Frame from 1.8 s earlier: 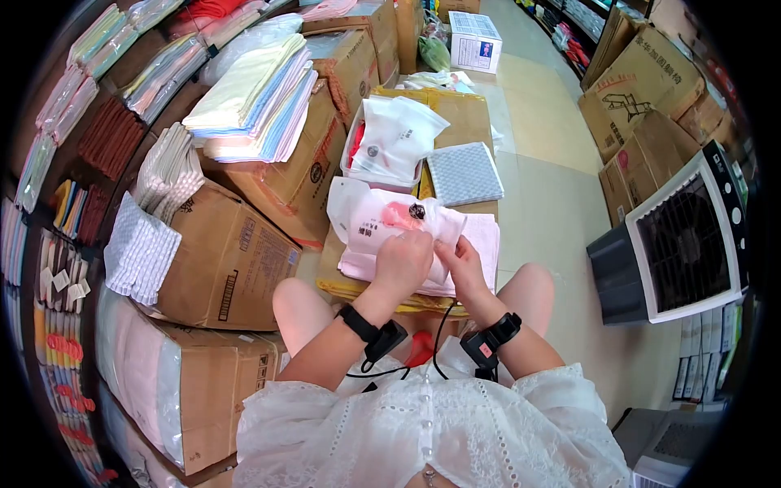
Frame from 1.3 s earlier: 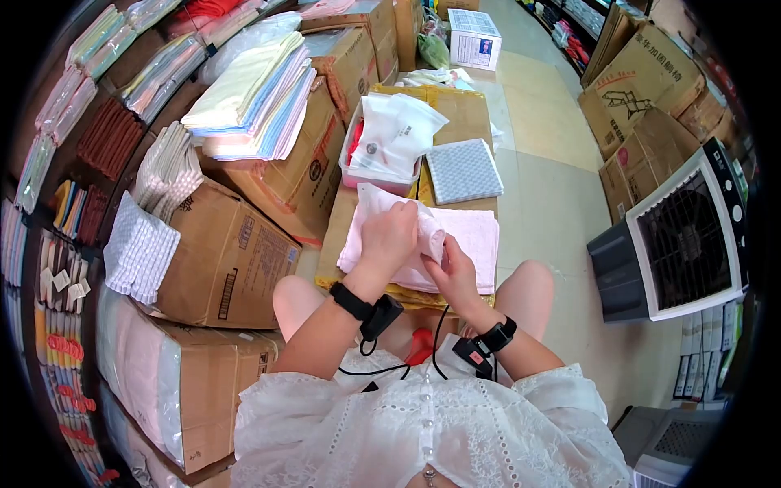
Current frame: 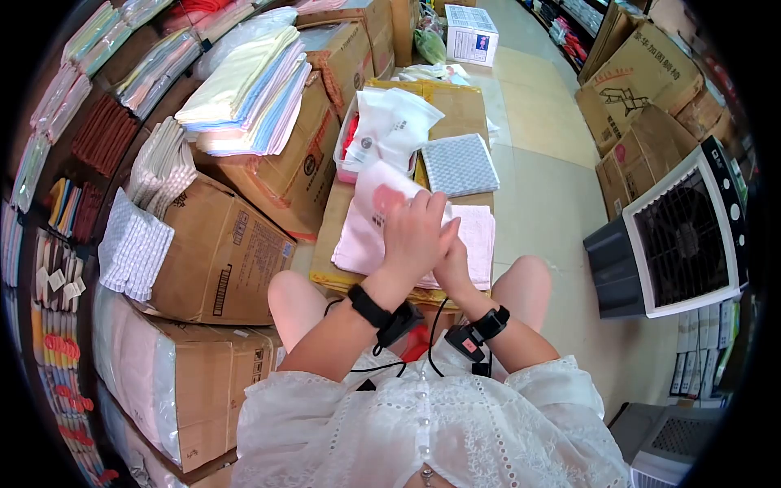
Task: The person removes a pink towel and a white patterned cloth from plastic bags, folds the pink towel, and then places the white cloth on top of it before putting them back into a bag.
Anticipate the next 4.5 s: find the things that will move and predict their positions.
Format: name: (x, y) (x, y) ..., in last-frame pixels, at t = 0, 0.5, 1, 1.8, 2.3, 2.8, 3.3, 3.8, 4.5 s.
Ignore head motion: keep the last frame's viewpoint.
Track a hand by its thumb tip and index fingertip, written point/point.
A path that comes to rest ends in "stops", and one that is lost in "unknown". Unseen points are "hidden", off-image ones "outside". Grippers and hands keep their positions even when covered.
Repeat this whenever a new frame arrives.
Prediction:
frosted printed zip bag containing a folded towel: (393, 204) (396, 205) (418, 203) (426, 215) (414, 237) (424, 225) (424, 221) (408, 237) (398, 241)
left hand: (455, 216)/(440, 204) (459, 239)/(455, 236) (435, 265)/(430, 261) (342, 211)/(333, 208) (352, 186)/(368, 197) (348, 226)/(346, 244) (338, 204)/(338, 197) (370, 224)/(375, 210) (407, 286)/(401, 307)
right hand: (426, 239)/(431, 222) (416, 247)/(421, 231) (441, 234)/(440, 218) (464, 233)/(457, 218) (465, 246)/(454, 234) (467, 238)/(458, 224) (469, 232)/(460, 219) (447, 237)/(440, 224) (455, 244)/(462, 240)

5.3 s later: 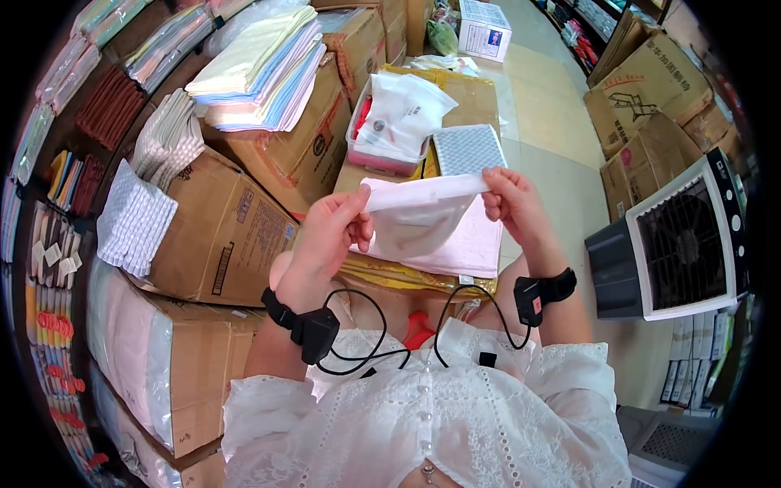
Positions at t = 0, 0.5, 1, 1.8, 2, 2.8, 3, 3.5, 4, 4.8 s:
frosted printed zip bag containing a folded towel: (421, 213) (448, 215) (422, 220) (423, 228) (428, 223) (428, 234) (429, 232) (434, 233) (426, 231) (431, 213)
left hand: (361, 184)/(362, 214) (448, 231)/(436, 196) (361, 202)/(373, 205) (367, 221)/(367, 215) (379, 239)/(384, 241) (394, 268)/(397, 277) (394, 259)/(399, 265) (420, 278)/(429, 259) (419, 275)/(424, 253) (443, 255)/(443, 234)
right hand: (487, 168)/(493, 187) (467, 165)/(469, 182) (493, 174)/(483, 185) (461, 195)/(455, 202) (463, 170)/(459, 172) (463, 228)/(473, 249) (464, 226)/(470, 243) (463, 218)/(470, 230) (459, 218)/(464, 230) (461, 192)/(462, 200)

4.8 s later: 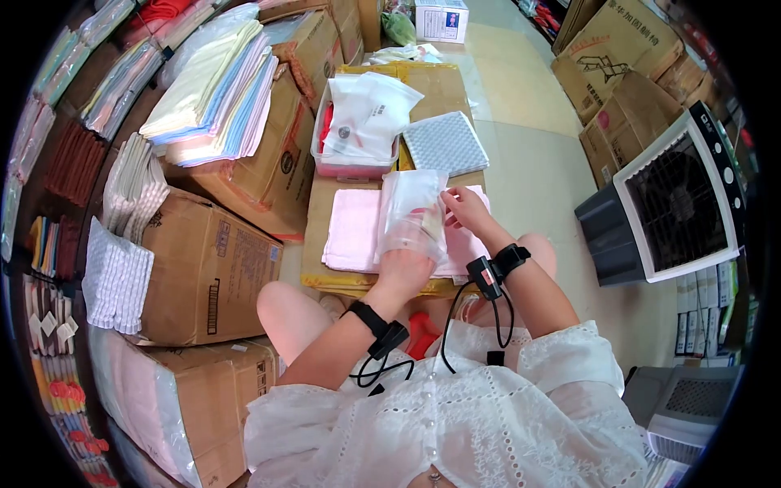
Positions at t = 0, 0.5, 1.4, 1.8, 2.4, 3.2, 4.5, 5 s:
frosted printed zip bag containing a folded towel: (412, 217) (411, 219) (405, 222) (407, 224) (410, 225) (419, 228) (419, 242) (420, 238)
left hand: (432, 260)/(428, 238) (429, 259)/(416, 232) (424, 267)/(417, 242) (418, 288)/(414, 258) (380, 247)/(367, 240) (390, 266)/(394, 278) (362, 183)/(366, 192) (378, 191)/(382, 192)
right hand: (440, 190)/(443, 197) (428, 196)/(442, 186) (406, 192)/(425, 165) (425, 166)/(434, 153) (435, 238)/(444, 234) (458, 245)/(461, 258) (457, 167)/(455, 179) (448, 175)/(448, 183)

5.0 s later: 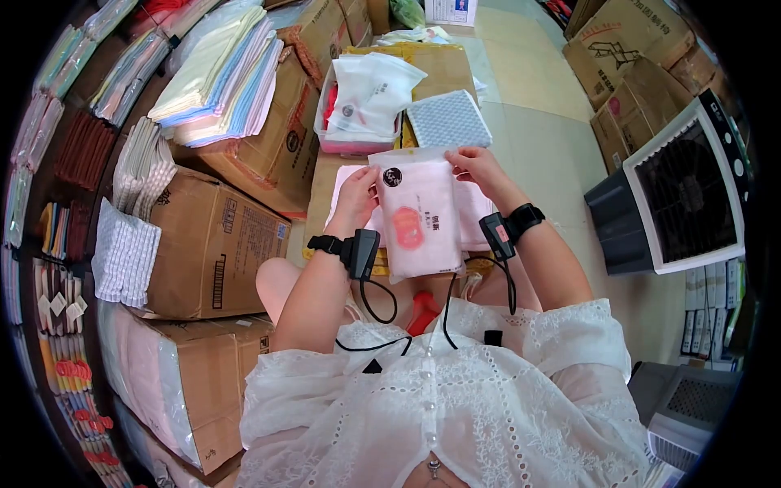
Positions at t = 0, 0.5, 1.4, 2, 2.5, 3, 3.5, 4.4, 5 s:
left hand: (376, 164)/(381, 166) (372, 160)/(374, 163) (386, 165)/(393, 164) (406, 169)/(411, 169) (386, 165)/(390, 168) (393, 162)/(396, 165) (404, 180)/(405, 172) (392, 179)/(391, 167) (394, 157)/(391, 162)
right hand: (447, 150)/(447, 158) (468, 149)/(464, 155) (447, 162)/(433, 166) (423, 170)/(424, 162) (413, 170)/(417, 163) (409, 167)/(414, 161) (403, 168)/(408, 161) (408, 166)/(417, 164) (417, 175)/(423, 168)

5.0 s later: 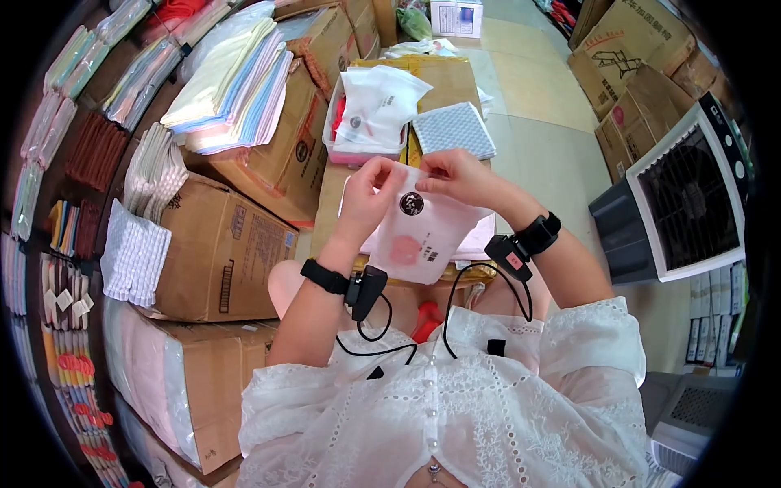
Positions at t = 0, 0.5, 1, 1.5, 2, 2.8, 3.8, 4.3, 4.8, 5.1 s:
frosted printed zip bag containing a folded towel: (423, 226) (419, 226) (413, 229) (413, 230) (409, 231) (412, 228) (413, 231) (417, 226) (438, 232) (435, 237)
left hand: (398, 168)/(396, 172) (392, 172)/(390, 173) (395, 183)/(387, 182) (416, 186)/(412, 180) (424, 188)/(418, 184) (435, 187)/(429, 184) (415, 194)/(408, 191) (361, 189)/(354, 189) (413, 187)/(405, 184) (419, 190)/(409, 191)
right hand: (421, 185)/(427, 179) (429, 187)/(431, 177) (445, 188)/(448, 181) (440, 190)/(442, 182) (450, 188)/(455, 183) (456, 187)/(461, 185) (454, 193)/(463, 190) (469, 188)/(476, 186) (425, 199)/(427, 188) (437, 194)/(440, 189)

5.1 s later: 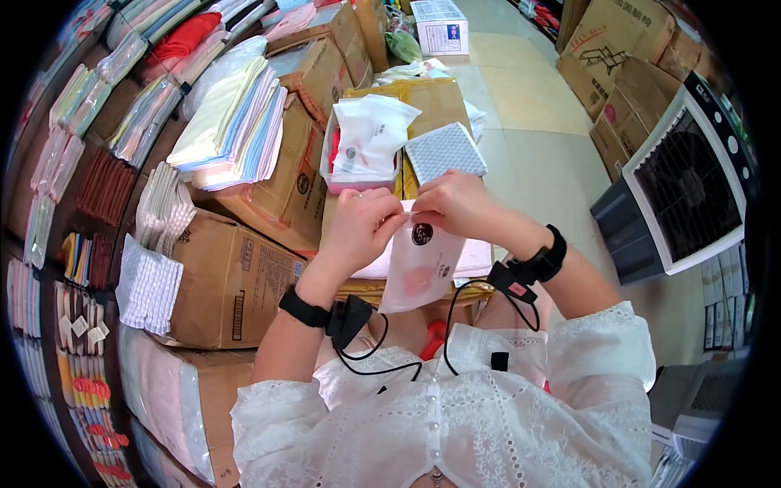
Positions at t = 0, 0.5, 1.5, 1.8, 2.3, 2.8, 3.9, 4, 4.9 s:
frosted printed zip bag containing a folded towel: (422, 259) (417, 242) (406, 231) (403, 228) (419, 232) (408, 224) (385, 227) (395, 229) (407, 209)
left hand: (403, 216)/(394, 217) (380, 207)/(371, 209) (358, 219)/(351, 214) (368, 211)/(364, 201) (399, 214)/(395, 213) (369, 203)/(371, 199) (388, 245)/(384, 226) (392, 252)/(389, 229) (400, 250)/(405, 231)
right hand: (422, 218)/(425, 213) (472, 194)/(479, 194) (458, 202)/(465, 199) (457, 202)/(462, 197) (434, 211)/(435, 208) (479, 191)/(484, 181) (412, 230)/(422, 206) (407, 227)/(405, 202) (432, 176)/(427, 177)

